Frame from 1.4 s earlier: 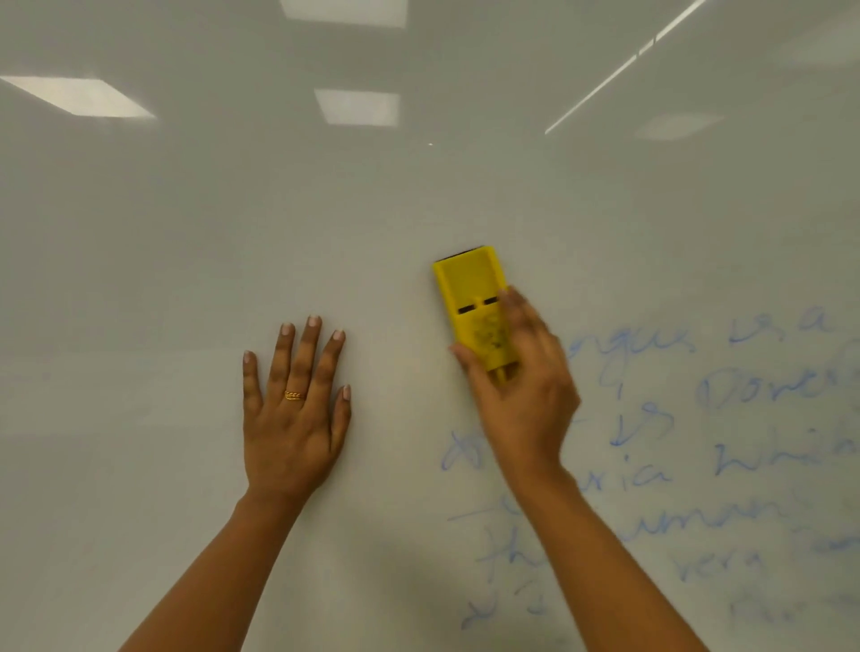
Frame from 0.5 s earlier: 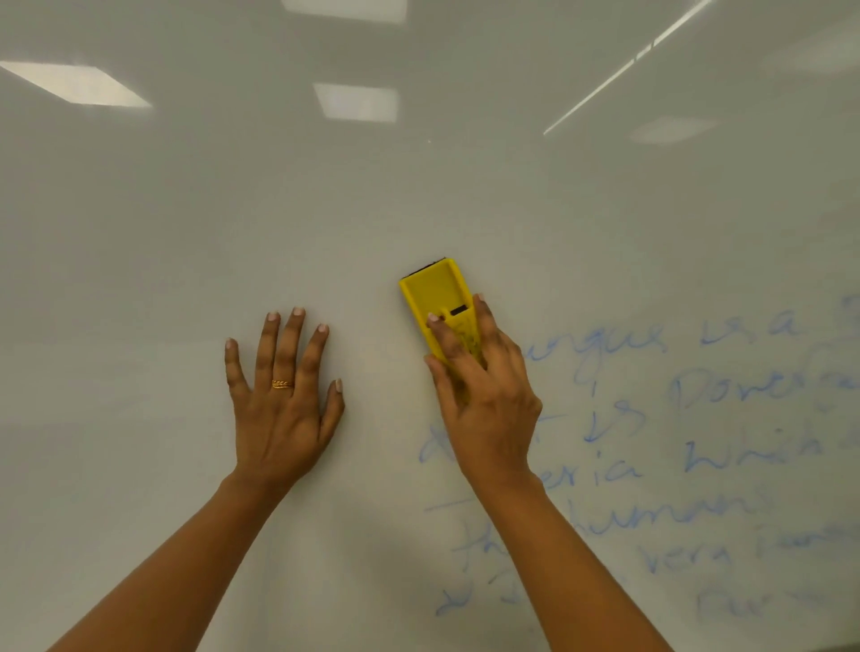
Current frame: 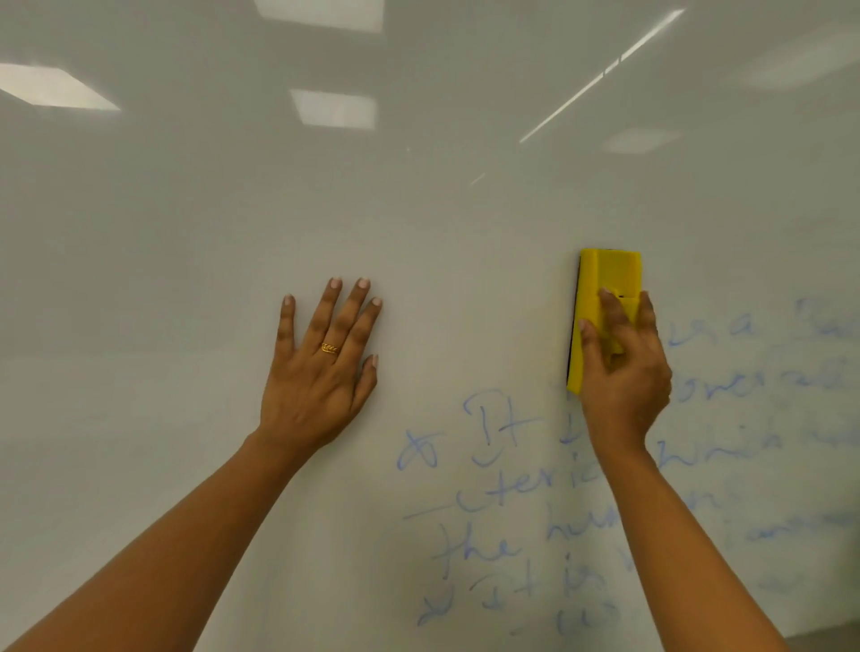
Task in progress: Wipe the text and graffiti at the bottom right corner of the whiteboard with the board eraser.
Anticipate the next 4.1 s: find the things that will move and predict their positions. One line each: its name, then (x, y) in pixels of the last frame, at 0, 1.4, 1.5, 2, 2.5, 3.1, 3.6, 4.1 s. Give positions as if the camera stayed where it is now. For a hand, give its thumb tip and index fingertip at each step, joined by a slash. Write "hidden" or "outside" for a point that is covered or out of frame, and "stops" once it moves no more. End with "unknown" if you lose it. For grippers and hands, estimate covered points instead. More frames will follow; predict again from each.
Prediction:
yellow board eraser: (605, 317) (652, 316) (626, 318) (662, 302) (783, 301) (720, 295) (831, 291) outside
left hand: (370, 348)/(369, 290) (443, 328)/(447, 275) (445, 328)/(447, 275) (562, 305)/(564, 257) (569, 302)/(575, 250) (619, 300)/(617, 260) (731, 300)/(726, 272) (755, 305)/(754, 269)
right hand: (582, 320)/(604, 289) (634, 324)/(663, 285) (601, 329)/(627, 285) (643, 330)/(664, 280) (774, 305)/(807, 273) (691, 313)/(721, 263) (805, 300)/(858, 260) outside

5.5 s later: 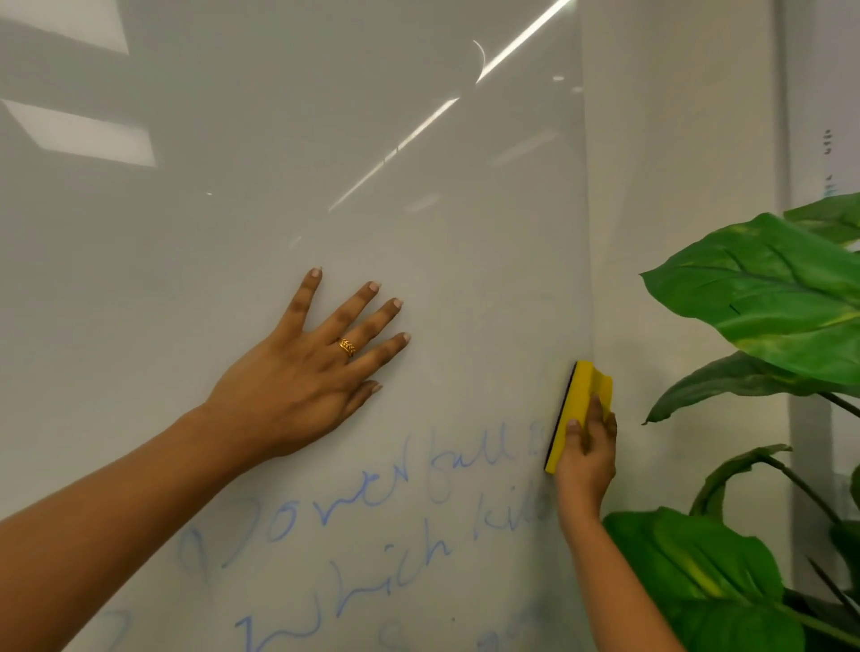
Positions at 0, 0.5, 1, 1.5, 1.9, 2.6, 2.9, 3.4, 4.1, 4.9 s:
yellow board eraser: (579, 414) (501, 409) (566, 413) (457, 438) (479, 428) (331, 459) (166, 505) (321, 472) outside outside
left hand: (376, 375)/(392, 324) (377, 373)/(393, 323) (377, 373)/(394, 321) (372, 372)/(389, 325) (344, 385)/(368, 345) (158, 431)/(224, 381) (11, 452)/(114, 387) outside outside outside
right hand: (575, 420)/(596, 396) (484, 425)/(511, 386) (560, 418)/(583, 390) (435, 459)/(468, 412) (464, 438)/(495, 400) (305, 481)/(342, 429) (121, 552)/(150, 469) (293, 501)/(331, 439) outside outside

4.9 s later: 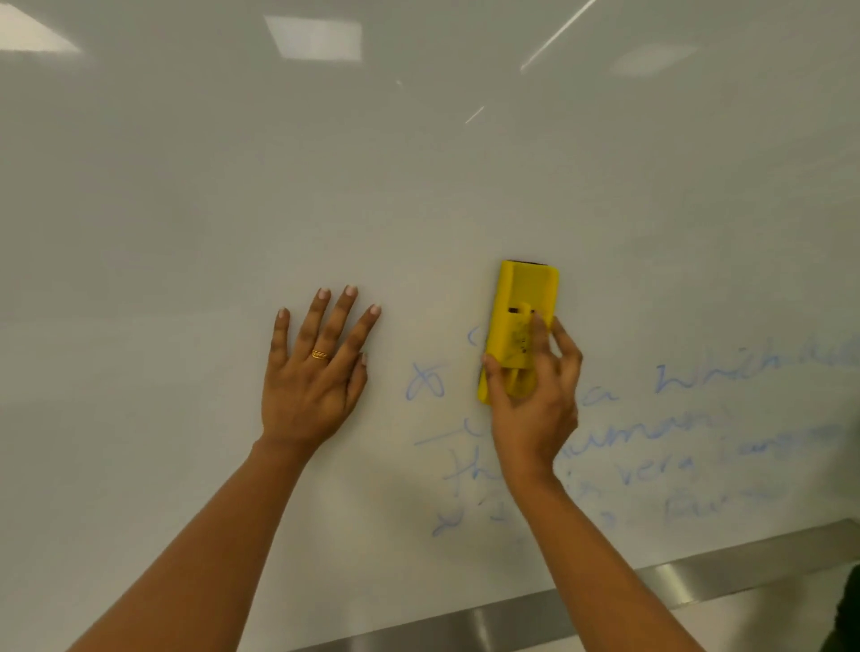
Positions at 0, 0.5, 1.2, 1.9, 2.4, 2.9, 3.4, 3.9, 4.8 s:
yellow board eraser: (519, 328) (390, 356) (611, 334) (400, 401) (548, 379) (478, 392) (581, 362) (624, 360) (766, 339)
left hand: (358, 346)/(366, 298) (346, 366)/(346, 313) (345, 379)/(340, 325) (339, 415)/(331, 360) (337, 431)/(329, 373) (398, 427)/(380, 368) (478, 389)/(464, 331) (487, 381)/(465, 330) (621, 351)/(613, 290)
right hand: (485, 349)/(535, 309) (362, 395)/(388, 340) (585, 352)/(629, 315) (372, 446)/(395, 388) (521, 408)/(547, 362) (457, 438)/(473, 381) (561, 404)/(583, 350) (590, 394)/(620, 341) (743, 360)/(786, 322)

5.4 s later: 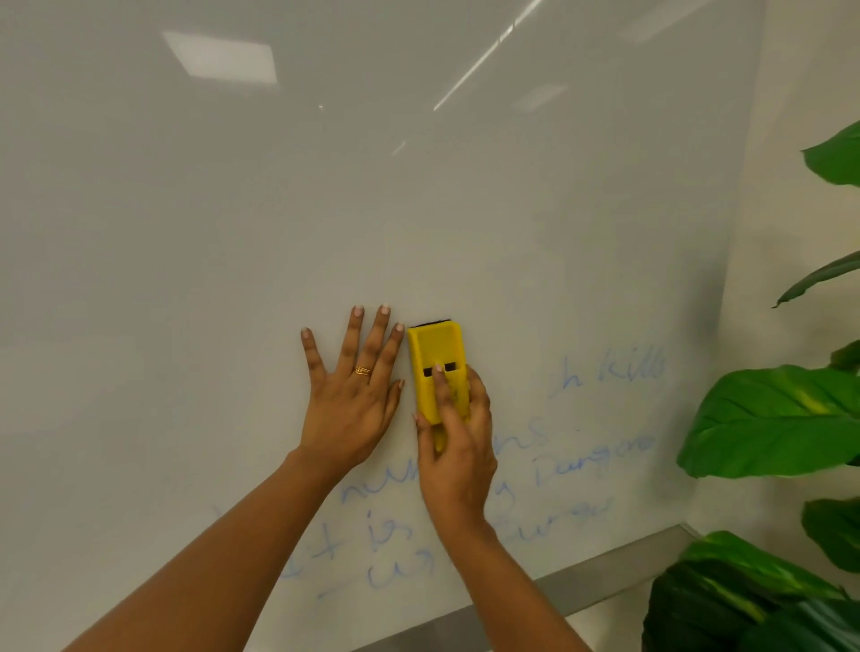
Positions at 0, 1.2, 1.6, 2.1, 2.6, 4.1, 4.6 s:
yellow board eraser: (439, 378) (540, 328) (609, 381) (569, 341) (659, 379) (618, 403) (630, 391)
left hand: (399, 372)/(393, 317) (406, 372)/(401, 317) (417, 375)/(412, 317) (501, 368)/(509, 326) (525, 366)/(542, 322) (533, 366)/(551, 323) (535, 366)/(551, 322)
right hand: (420, 405)/(440, 358) (518, 341)/(553, 304) (598, 375)/(637, 368) (550, 349)/(585, 315) (653, 374)/(685, 368) (607, 408)/(643, 393) (621, 396)/(657, 382)

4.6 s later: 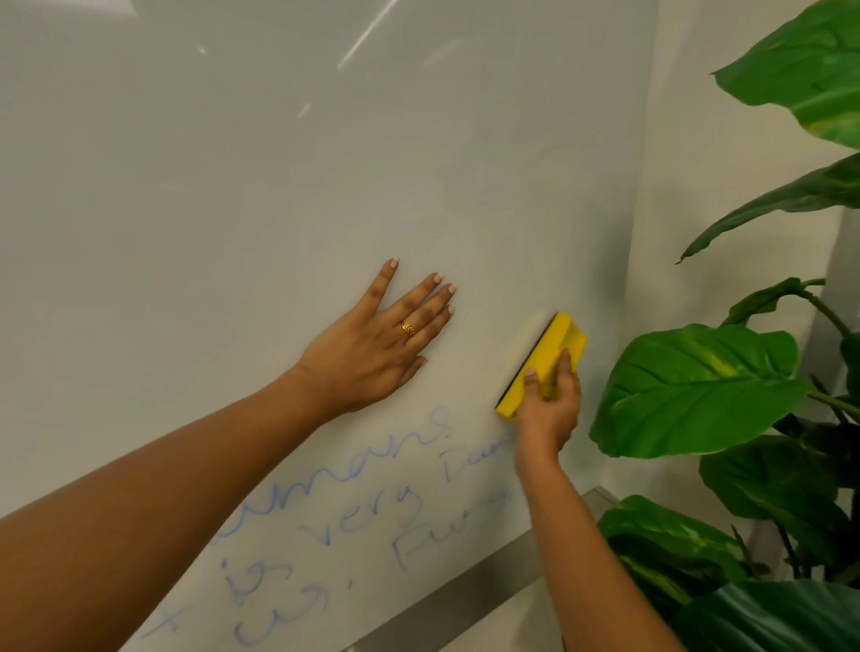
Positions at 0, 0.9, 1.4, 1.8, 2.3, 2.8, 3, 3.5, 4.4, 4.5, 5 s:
yellow board eraser: (542, 364) (484, 401) (329, 448) (432, 421) (325, 472) outside outside (236, 518) outside outside outside
left hand: (431, 348)/(449, 293) (410, 347)/(432, 308) (205, 427)/(258, 378) (177, 445)/(236, 395) (21, 489)/(112, 429) outside outside outside outside outside outside
right hand: (533, 371)/(569, 351) (476, 407)/(510, 382) (289, 462)/(338, 418) (414, 419)/(459, 397) (300, 470)/(355, 439) outside outside (197, 533)/(261, 487) outside outside outside

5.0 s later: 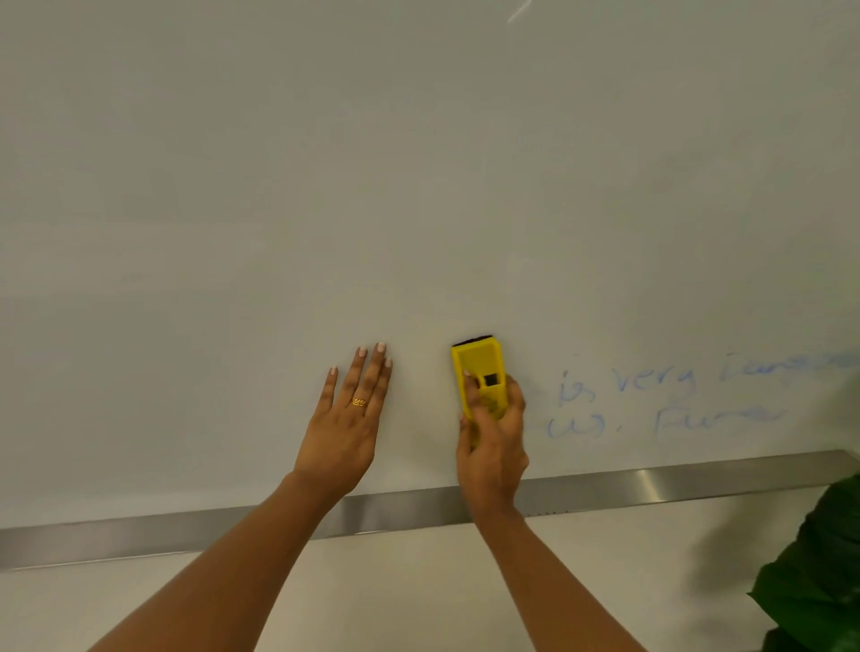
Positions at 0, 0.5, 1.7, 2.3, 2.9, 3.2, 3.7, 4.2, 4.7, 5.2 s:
yellow board eraser: (481, 387) (498, 379) (587, 358) (683, 389) (648, 352) (716, 375) (753, 358) (782, 376) (808, 348) (843, 374)
left hand: (352, 413)/(382, 355) (422, 402)/(452, 350) (474, 401)/(499, 354) (482, 404)/(507, 360) (611, 307)/(647, 278) (664, 310)/(689, 286) (688, 316)/(722, 285) (718, 311)/(738, 280) (728, 313)/(753, 280) (727, 314)/(756, 279)
right hand: (459, 415)/(462, 367) (487, 416)/(489, 365) (557, 375)/(582, 333) (683, 378)/(727, 375) (624, 350)/(670, 330) (710, 371)/(752, 362) (743, 354)/(783, 338) (789, 371)/(821, 368) (806, 346)/(844, 332) outside

